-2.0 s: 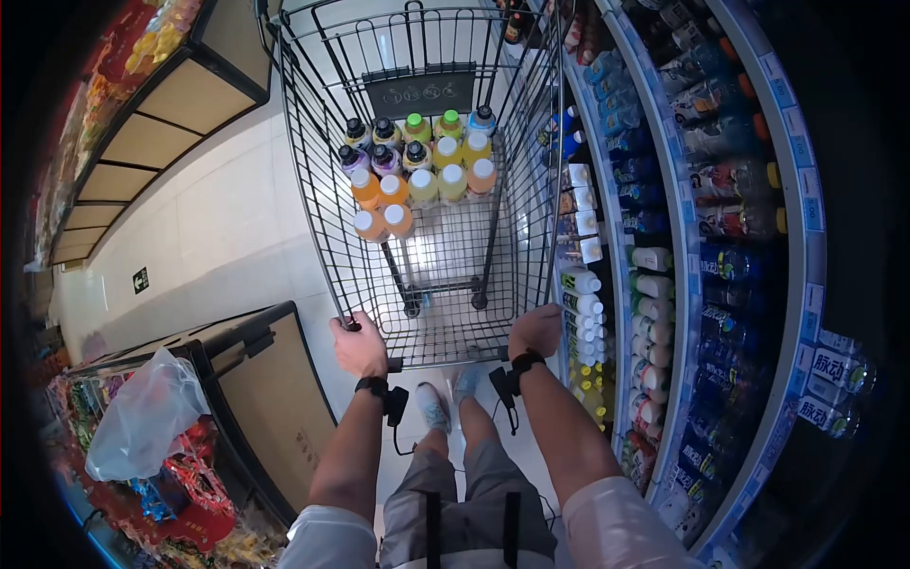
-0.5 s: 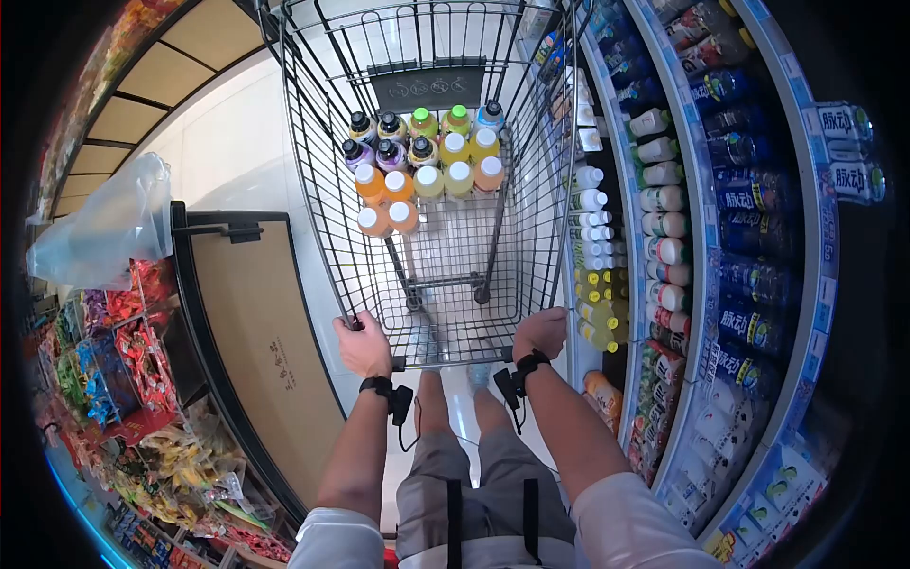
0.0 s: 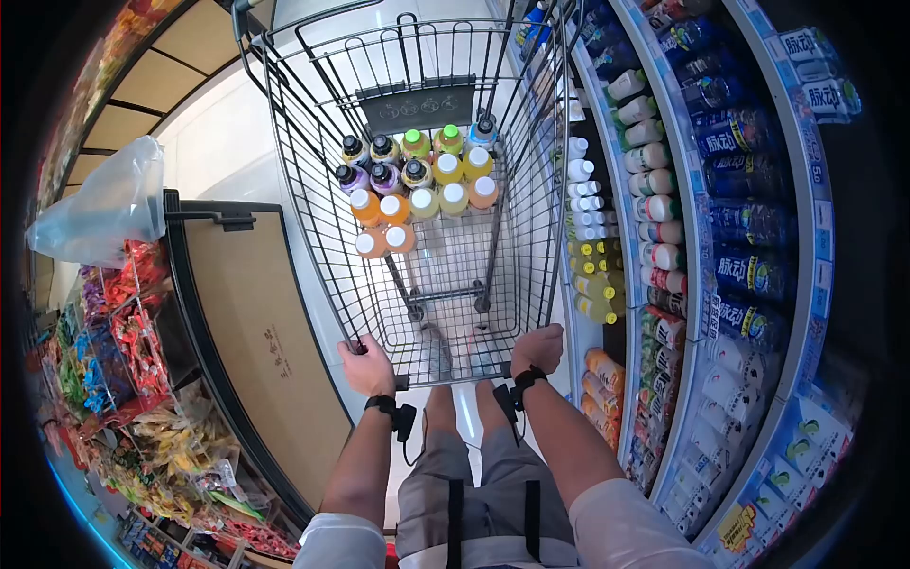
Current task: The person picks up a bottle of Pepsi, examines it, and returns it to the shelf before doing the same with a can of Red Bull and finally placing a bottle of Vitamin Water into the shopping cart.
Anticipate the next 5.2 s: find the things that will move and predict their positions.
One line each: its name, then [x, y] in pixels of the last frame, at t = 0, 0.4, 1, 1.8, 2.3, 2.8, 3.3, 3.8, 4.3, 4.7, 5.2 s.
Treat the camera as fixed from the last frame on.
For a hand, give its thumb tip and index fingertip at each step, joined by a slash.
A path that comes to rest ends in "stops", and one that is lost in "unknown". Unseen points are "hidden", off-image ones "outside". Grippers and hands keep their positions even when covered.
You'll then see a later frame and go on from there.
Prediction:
wire shopping cart: [424, 213] [435, 257] [441, 260] [452, 273] [467, 289] [460, 298] [502, 475] stops
pink vitamin C water bottle: [401, 238] [401, 238] [401, 238] [401, 238] [438, 319] [448, 526] outside outside outside outside outside
left hand: [363, 337]/[357, 347] [373, 368]/[369, 378] [377, 372]/[371, 380] [401, 403]/[375, 394] [449, 343]/[446, 323] [464, 550]/[456, 541] outside outside outside unknown
right hand: [558, 327]/[544, 332] [557, 366]/[544, 367] [562, 368]/[546, 370] [558, 396]/[541, 397] [564, 411]/[548, 412] [557, 435]/[569, 427] outside outside unknown

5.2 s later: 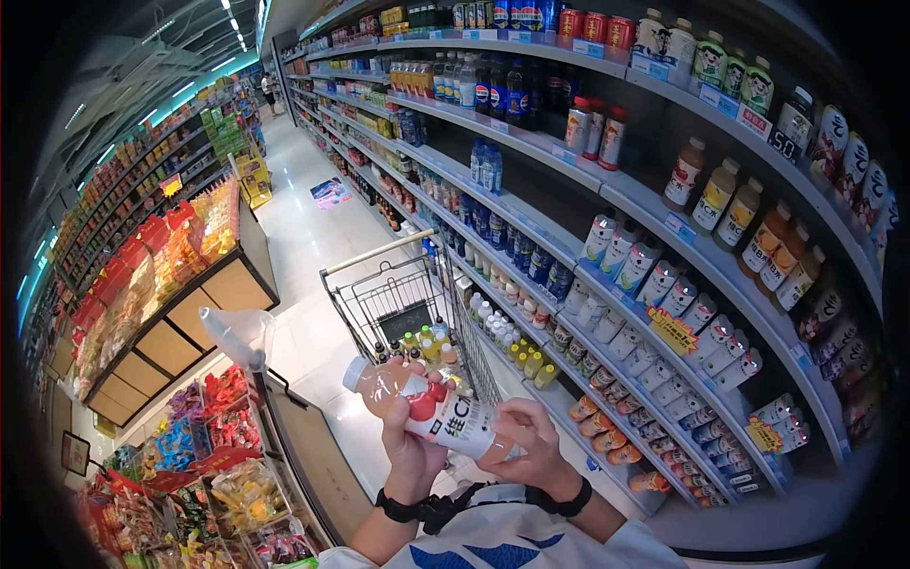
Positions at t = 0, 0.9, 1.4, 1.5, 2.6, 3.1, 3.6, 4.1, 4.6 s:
pink vitamin C water bottle: [431, 410] [446, 405] [527, 351] [557, 346] [666, 188] [670, 178] [680, 178] stops
left hand: [394, 397]/[399, 359] [420, 396]/[416, 358] [545, 351]/[511, 316] [581, 361]/[557, 314] [685, 208]/[674, 167] [688, 191]/[677, 167] [697, 201]/[686, 172] [597, 294]/[593, 274] [540, 395]/[523, 386]
right hand: [478, 456]/[497, 413] [498, 443]/[505, 424] [543, 400]/[556, 343] [563, 384]/[565, 335] [714, 253]/[720, 247] [720, 254]/[720, 254] [718, 255]/[719, 254] [712, 257]/[713, 255] [716, 250]/[718, 247]

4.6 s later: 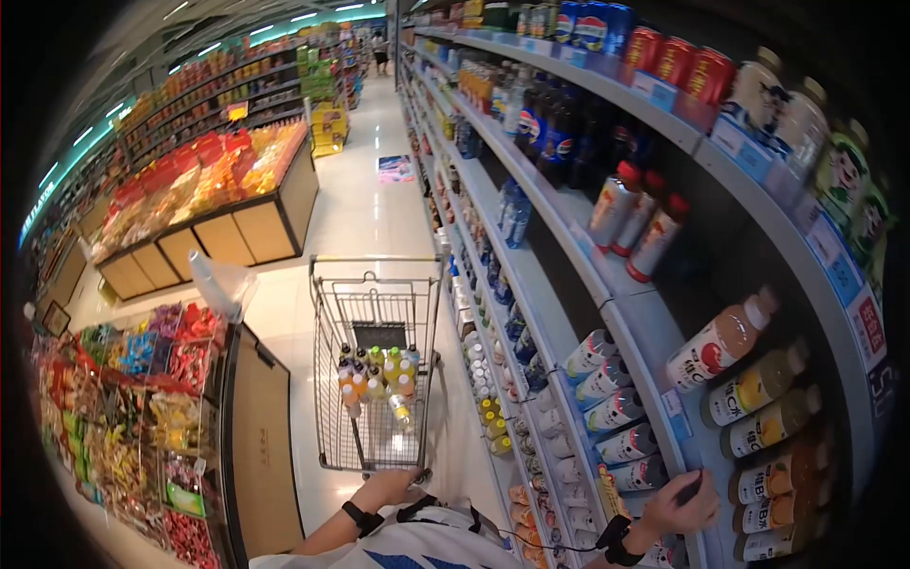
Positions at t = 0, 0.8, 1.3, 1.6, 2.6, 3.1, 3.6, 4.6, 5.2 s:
pink vitamin C water bottle: [351, 398] [351, 398] [351, 398] [351, 398] hidden hidden hidden outside outside
left hand: [424, 494]/[417, 474] [308, 509]/[303, 490] [281, 511]/[273, 498] [299, 516]/[292, 513] unknown
right hand: [702, 474]/[708, 468] [651, 477]/[682, 469] [360, 427]/[363, 412] [357, 415]/[364, 410] unknown

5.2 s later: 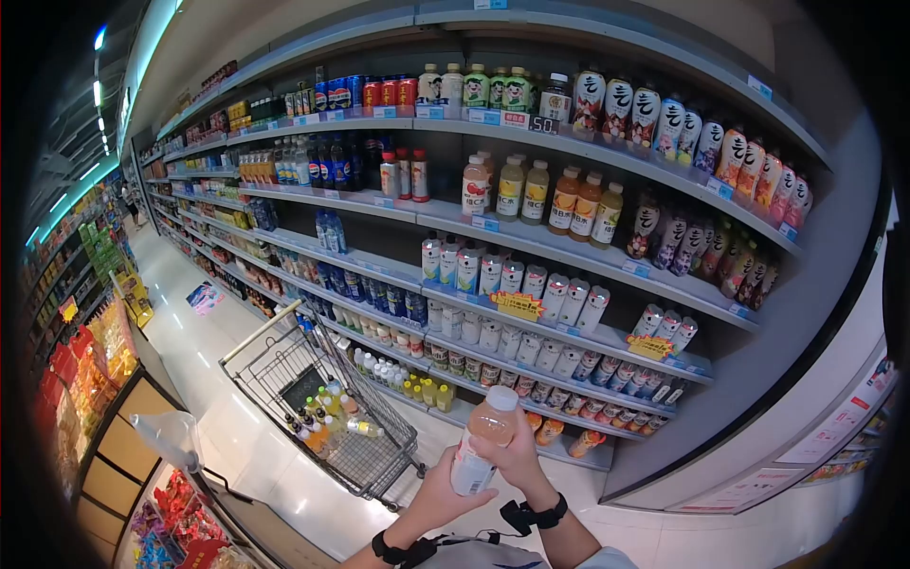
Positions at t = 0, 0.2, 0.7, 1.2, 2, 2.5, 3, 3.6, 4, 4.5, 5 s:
pink vitamin C water bottle: [483, 441] [472, 457] [444, 452] [410, 474] [404, 404] [500, 335] [501, 347] [443, 221] [438, 177] [453, 176] [455, 174]
left hand: [491, 493]/[479, 457] [466, 509]/[470, 471] [452, 508]/[451, 471] [377, 489]/[419, 497] [409, 453]/[404, 422] [476, 361]/[519, 359] [536, 363]/[522, 341] [467, 217]/[450, 213] [459, 177]/[438, 171] [468, 177]/[452, 165] [465, 178]/[454, 166]
right hand: [475, 439]/[487, 406] [477, 448]/[470, 412] [434, 444]/[438, 412] [417, 422]/[401, 429] [385, 401]/[400, 360] [510, 332]/[501, 303] [529, 324]/[527, 287] [545, 235]/[550, 228] stops

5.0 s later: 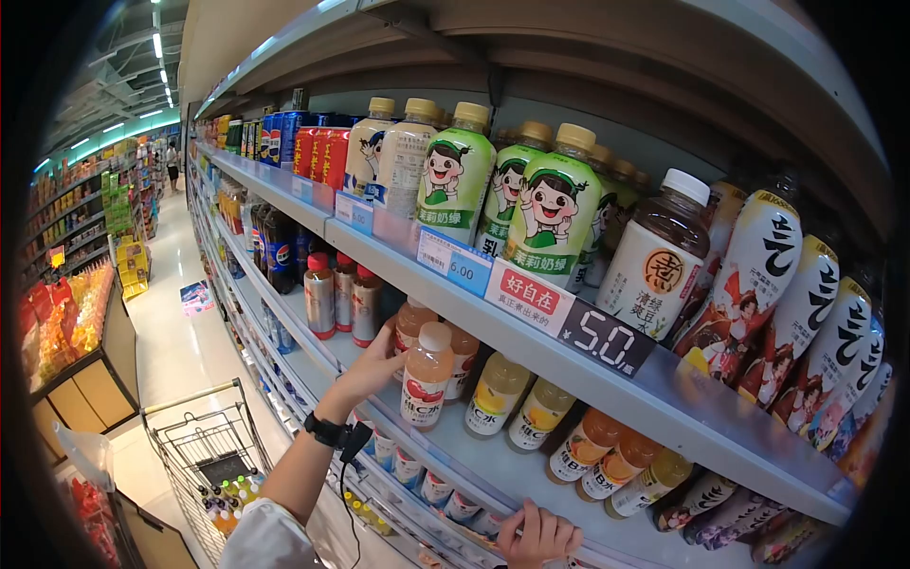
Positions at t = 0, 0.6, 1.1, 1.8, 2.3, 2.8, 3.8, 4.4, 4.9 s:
pink vitamin C water bottle: [264, 506] [264, 506] [264, 506] [264, 506] [264, 506] [264, 506] hidden hidden [250, 524]
left hand: [417, 353]/[411, 315] outside/[402, 559] outside outside outside [269, 554]/[267, 543] unknown

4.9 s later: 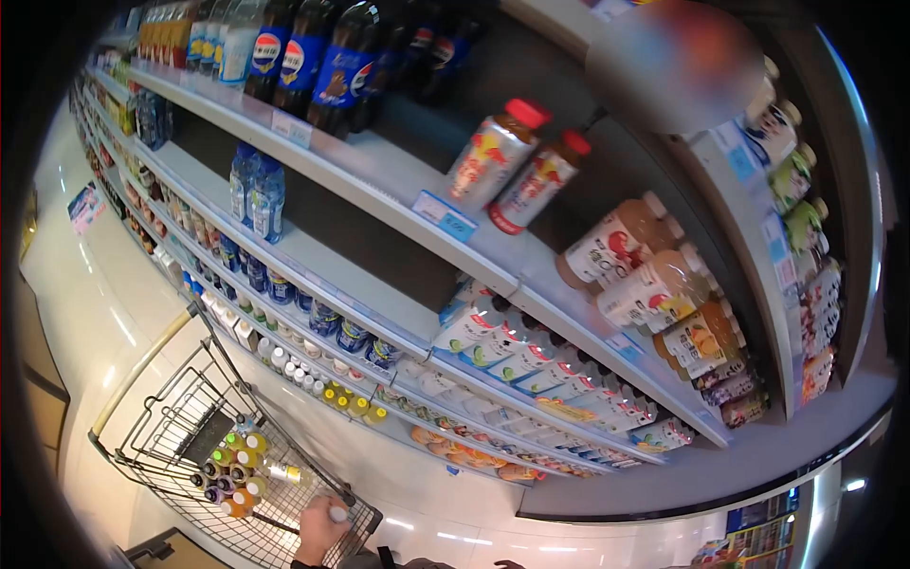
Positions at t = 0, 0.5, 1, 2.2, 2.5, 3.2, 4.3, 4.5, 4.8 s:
pink vitamin C water bottle: [334, 518] outside outside outside outside outside outside outside outside
left hand: [344, 519]/[336, 504] outside outside outside outside outside outside outside outside
right hand: outside/[495, 561] outside/[480, 560] outside outside outside outside outside outside outside

